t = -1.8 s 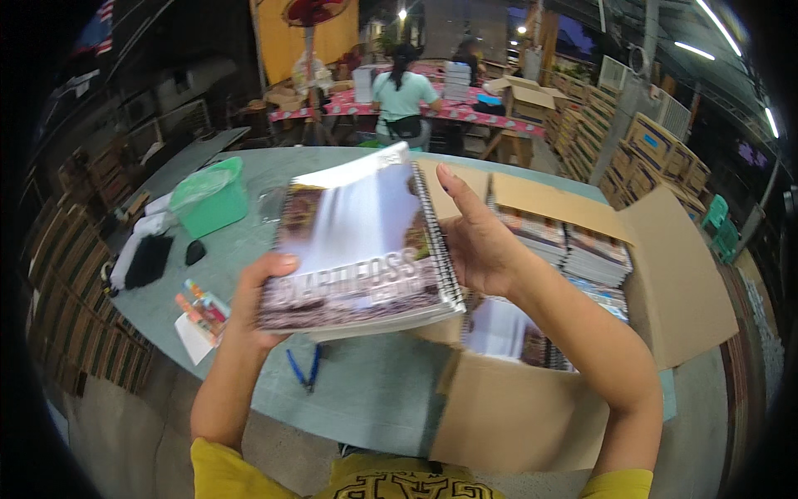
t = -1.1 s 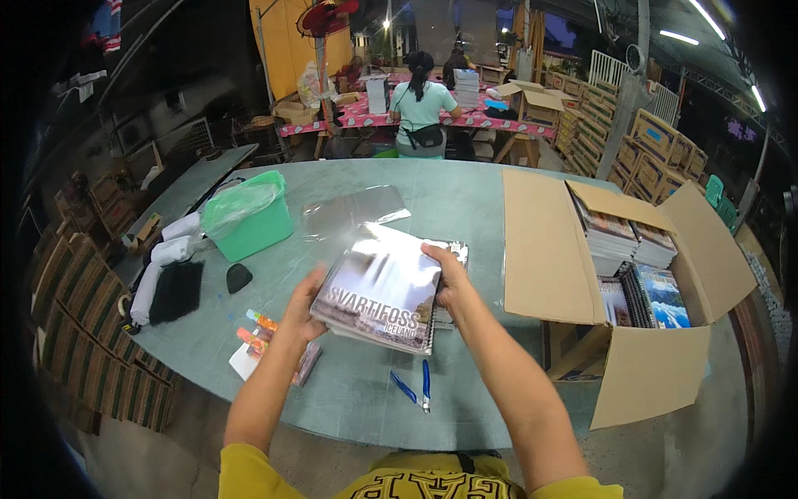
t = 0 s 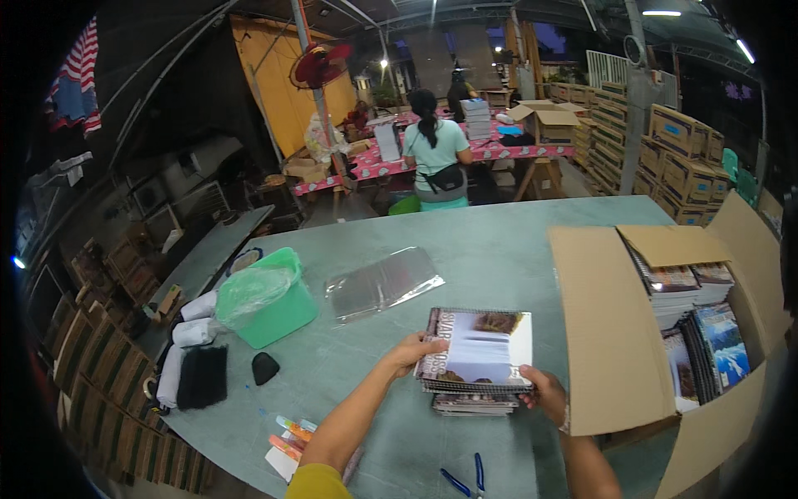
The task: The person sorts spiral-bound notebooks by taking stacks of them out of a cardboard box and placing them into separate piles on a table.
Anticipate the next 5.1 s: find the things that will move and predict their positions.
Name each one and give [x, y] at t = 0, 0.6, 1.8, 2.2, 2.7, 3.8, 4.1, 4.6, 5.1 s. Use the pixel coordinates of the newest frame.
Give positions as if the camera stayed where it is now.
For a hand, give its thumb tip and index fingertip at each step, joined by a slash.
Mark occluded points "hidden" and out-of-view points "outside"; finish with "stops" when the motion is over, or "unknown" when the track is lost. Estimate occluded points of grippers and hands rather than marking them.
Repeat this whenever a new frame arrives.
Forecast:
stack of Svartifoss waterfall notebooks: [680, 372] [680, 372] [680, 372] [670, 370] [668, 379] [687, 374] [695, 359] [700, 259] [666, 247]
left hand: [445, 342]/[445, 340] [475, 310]/[463, 291] [681, 435]/[695, 412] [690, 426]/[700, 406] [693, 421]/[699, 407] [642, 421]/[635, 400] [656, 417]/[642, 380] [712, 299]/[662, 269] [651, 288]/[622, 260]
right hand: [524, 368]/[517, 385] outside [667, 406]/[629, 410] [650, 422]/[629, 417] [658, 412]/[620, 412] [699, 365]/[678, 348] [715, 337]/[694, 310] [712, 227]/[693, 226] [683, 213]/[660, 210]

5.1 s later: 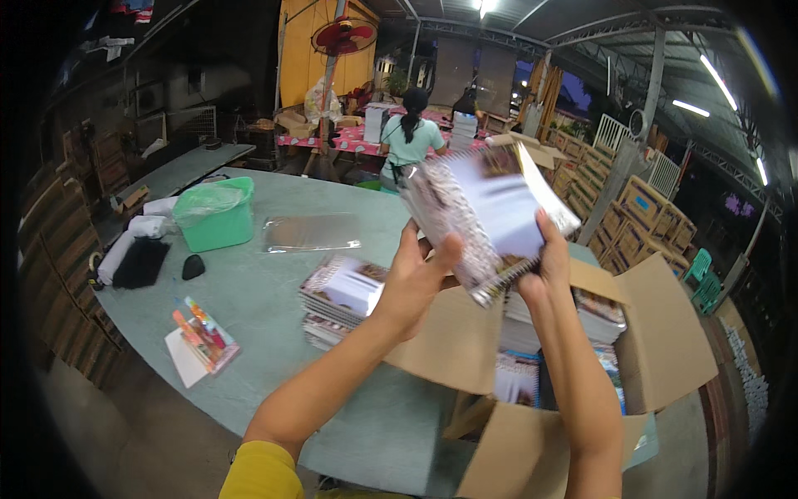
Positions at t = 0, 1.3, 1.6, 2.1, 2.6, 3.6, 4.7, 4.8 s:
stack of Svartifoss waterfall notebooks: [489, 218] [371, 279] [365, 278] [331, 290] stops
Svartifoss waterfall notebook: [516, 379] [516, 379] [516, 379] [516, 379] [516, 379] [484, 411] [354, 258] [347, 257]
left hand: [438, 223]/[440, 213] [333, 262]/[330, 261] [331, 228]/[347, 234] [316, 204]/[319, 202] [526, 357]/[532, 351] [522, 395]/[530, 394] [342, 267]/[347, 268] [346, 269]/[350, 273]
right hand: [536, 211]/[521, 208] [410, 303]/[416, 304] [393, 295]/[403, 287] [335, 365]/[343, 340] [538, 455]/[565, 413] [605, 401]/[606, 390] [618, 387]/[620, 374] [617, 385]/[617, 373]

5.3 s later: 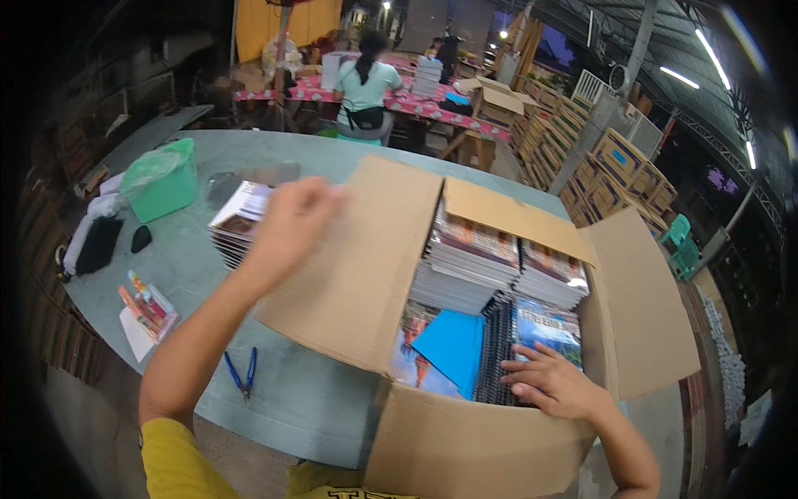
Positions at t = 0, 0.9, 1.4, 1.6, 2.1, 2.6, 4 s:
stack of blue Rhine Falls notebooks: [536, 349] [552, 330] [554, 334] [552, 335] [550, 332] [540, 346] [254, 184]
left hand: [350, 204]/[344, 226] [521, 357]/[516, 372] [507, 346]/[498, 350] [523, 341]/[516, 341] [522, 349]/[511, 328] [529, 338]/[533, 353] [230, 171]/[244, 183]
right hand: [519, 390]/[513, 380] [545, 394]/[543, 381] [555, 391]/[557, 376] [556, 391]/[555, 376] [539, 403]/[539, 382] [567, 379]/[558, 357] [283, 179]/[292, 199]

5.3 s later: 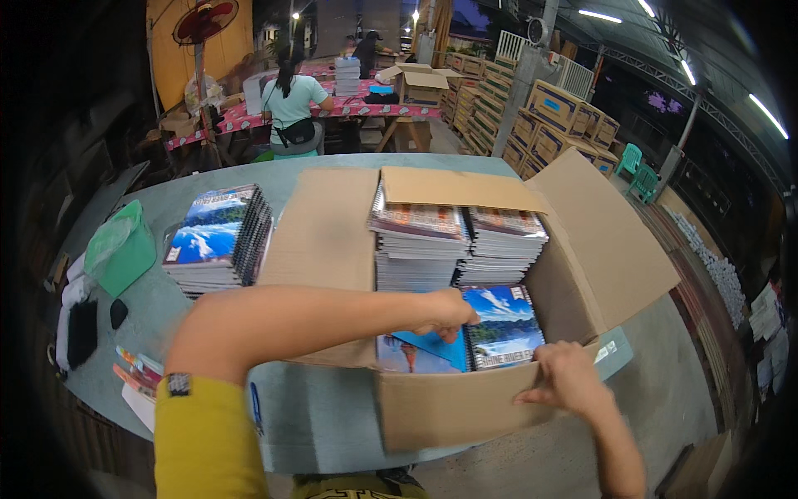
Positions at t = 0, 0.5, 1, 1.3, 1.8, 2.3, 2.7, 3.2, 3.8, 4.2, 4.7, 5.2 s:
stack of Svartifoss waterfall notebooks: [224, 306] [224, 306] [224, 306] [224, 306] [224, 306] [224, 306] [224, 306] [224, 306] [245, 282] [264, 236] [273, 214] [274, 211]
stack of Svartifoss waterfall notebooks: [206, 284] [206, 284] [206, 284] [206, 284] [206, 284] [206, 284] [206, 284] [206, 284] [238, 266] [260, 221] [269, 200] [271, 196]
stack of blue Rhine Falls notebooks: [214, 233] [214, 233] [214, 233] [214, 233] [214, 233] [214, 233] [214, 233] [214, 233] [245, 255] [265, 203] [270, 181] [268, 174]
stack of blue Rhine Falls notebooks: [501, 326] [497, 327] [502, 317] [525, 297] [352, 223] [227, 205] [247, 214] [262, 216] [246, 199] [265, 156] [268, 142] [266, 140]
short stack of spiral notebooks: [227, 327] [227, 327] [227, 327] [227, 327] [227, 327] [227, 327] [227, 327] [227, 327] [248, 301] [266, 257] [275, 235] [276, 236]
left hand: [477, 319]/[461, 320] [486, 307]/[463, 320] [512, 312]/[487, 309] [532, 302]/[500, 275] [300, 175]/[317, 179] [186, 192]/[192, 192] [199, 203]/[208, 201] [237, 340]/[231, 318] [248, 325]/[240, 305] [262, 281]/[251, 260] [267, 259]/[260, 242] [204, 269]/[198, 259]
right hand: [521, 402]/[545, 370] [514, 398]/[536, 371] [515, 399]/[535, 369] [566, 325]/[577, 287] [394, 213]/[381, 223] [231, 193]/[236, 207] [242, 207]/[252, 213] [268, 376]/[281, 366] [281, 329]/[292, 316] [291, 281]/[304, 268] [305, 265]/[322, 251] [267, 393]/[270, 378]

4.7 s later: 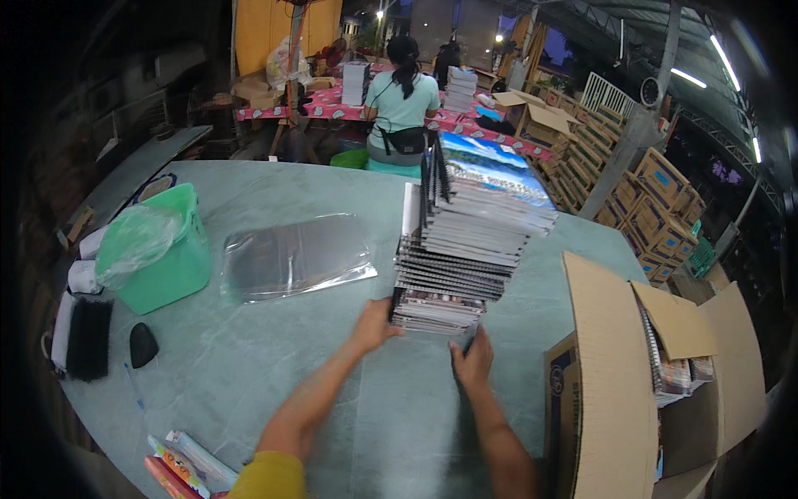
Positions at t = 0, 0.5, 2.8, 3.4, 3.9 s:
stack of Svartifoss waterfall notebooks: [446, 286] [462, 291] stops
stack of Arc de Triomphe notebooks: [671, 372] [671, 372] [685, 350] [712, 362] [388, 486]
short stack of spiral notebooks: [436, 313] [452, 323] stops
left hand: [398, 328]/[389, 300] [291, 316]/[281, 297] [691, 316]/[675, 332] [712, 395]/[697, 361] outside/[367, 482]
right hand: [454, 347]/[477, 331] outside [669, 388]/[694, 348] [735, 362]/[689, 382] outside/[469, 494]

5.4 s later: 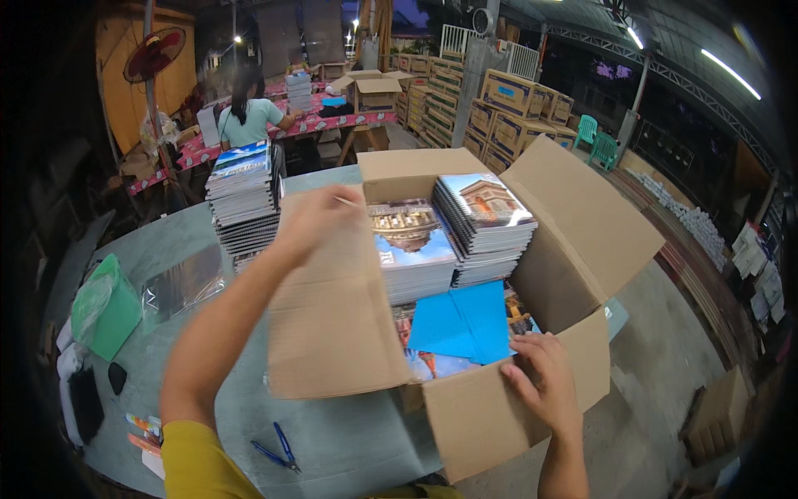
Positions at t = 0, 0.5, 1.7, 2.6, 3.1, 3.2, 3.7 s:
stack of Arc de Triomphe notebooks: [484, 207] [484, 207] [476, 204] [492, 182] [479, 201] [479, 204] [481, 186]
left hand: [347, 212]/[349, 207] [451, 205]/[450, 219] [431, 217]/[426, 223] [436, 225]/[438, 227] [439, 183]/[460, 194] [442, 183]/[465, 198] [472, 176]/[471, 181]
right hand: [497, 383]/[506, 357] [541, 294]/[538, 276] [486, 233]/[470, 223] [511, 179]/[495, 158] [486, 219]/[467, 173] [506, 179]/[497, 153] [546, 158]/[530, 173]

